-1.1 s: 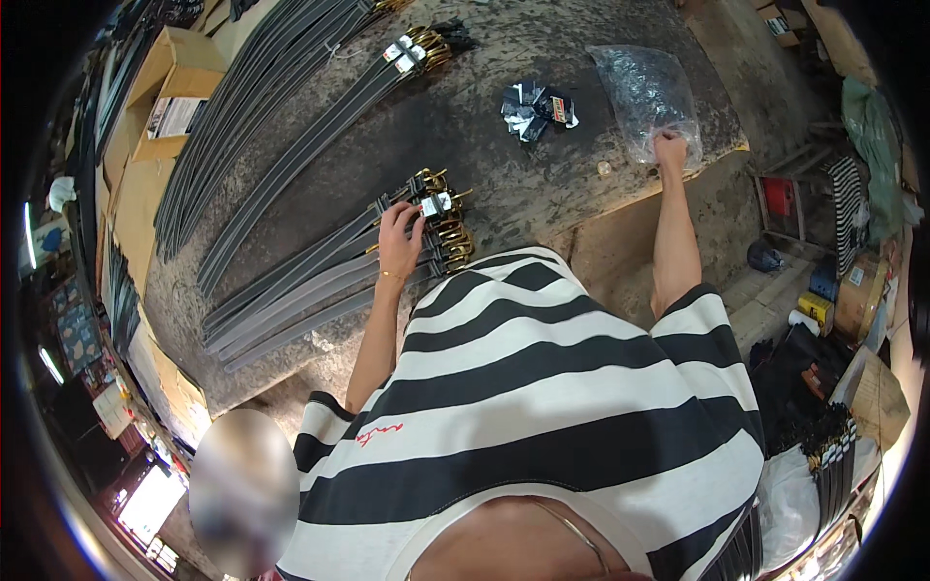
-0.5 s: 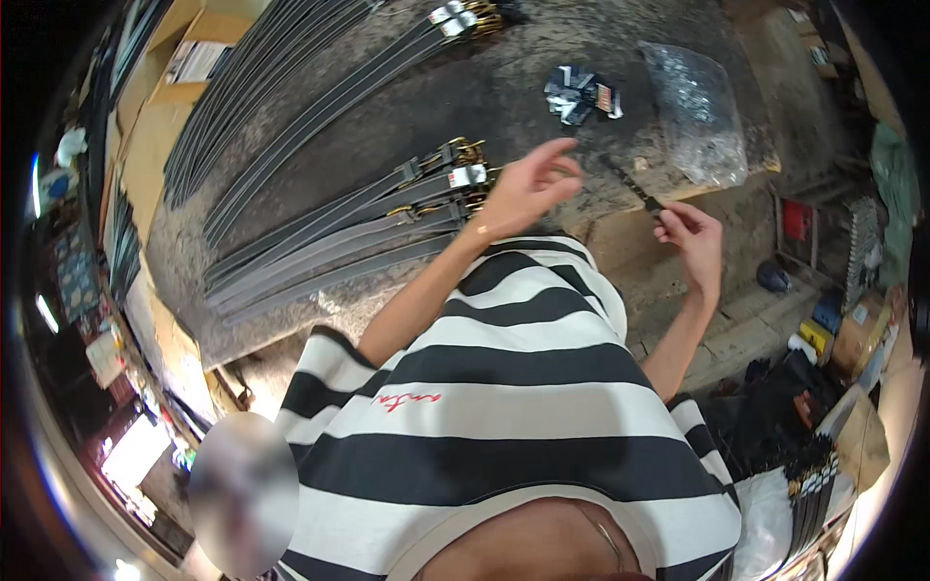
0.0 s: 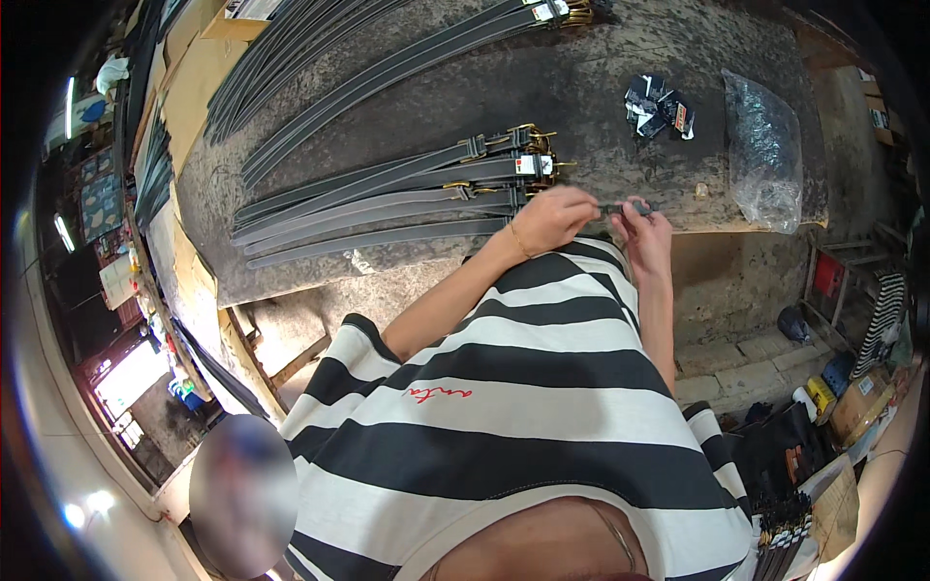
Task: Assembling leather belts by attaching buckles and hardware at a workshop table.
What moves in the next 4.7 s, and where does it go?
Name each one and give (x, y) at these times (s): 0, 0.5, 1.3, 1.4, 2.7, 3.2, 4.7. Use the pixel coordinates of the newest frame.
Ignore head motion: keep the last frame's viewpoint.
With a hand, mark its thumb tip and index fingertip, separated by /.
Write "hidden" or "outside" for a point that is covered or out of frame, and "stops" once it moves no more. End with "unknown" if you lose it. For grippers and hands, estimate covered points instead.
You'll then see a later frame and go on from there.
black plastic belt hanger: (616, 209) (596, 192) (585, 169) (583, 169) (596, 159) (598, 151) (584, 159)
left hand: (588, 222)/(592, 214) (552, 182)/(566, 157) (560, 182)/(565, 165) (559, 182)/(564, 164) (566, 176)/(565, 160) (575, 172)/(570, 157) (534, 182)/(535, 156)
right hand: (630, 202)/(627, 200) (600, 187)/(620, 185) (562, 174)/(596, 157) (554, 177)/(597, 155) (588, 158)/(602, 152) (591, 153)/(603, 148) (584, 166)/(593, 144)

